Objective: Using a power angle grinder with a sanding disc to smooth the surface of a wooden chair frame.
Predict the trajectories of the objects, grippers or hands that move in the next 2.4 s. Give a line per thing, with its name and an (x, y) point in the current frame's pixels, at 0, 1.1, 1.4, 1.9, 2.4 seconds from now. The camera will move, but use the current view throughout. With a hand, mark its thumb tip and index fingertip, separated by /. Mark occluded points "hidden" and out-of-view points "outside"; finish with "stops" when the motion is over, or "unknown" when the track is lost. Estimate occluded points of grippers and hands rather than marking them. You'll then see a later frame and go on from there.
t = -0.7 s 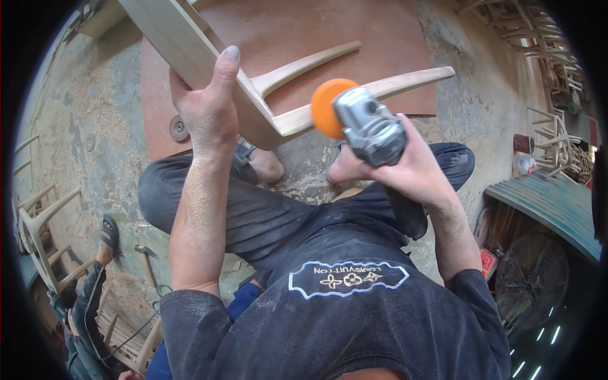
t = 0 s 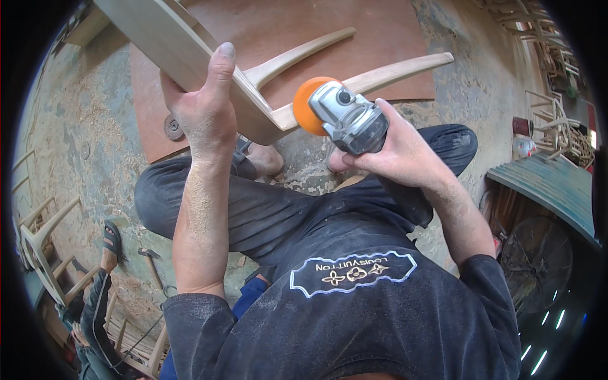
angle grinder with orange sanding disc: (342, 115) (328, 130) (350, 122) (352, 127) (332, 131)
wooden chair frame: (235, 80) (229, 82) (231, 83) (234, 91) (234, 93)
left hand: (230, 47)/(197, 41) (235, 67)/(195, 57) (236, 67)/(198, 58) (241, 81)/(199, 67) (242, 85)/(200, 71)
right hand: (348, 160)/(360, 117) (334, 176)/(345, 128) (352, 165)/(362, 124) (354, 172)/(363, 126) (338, 177)/(348, 133)

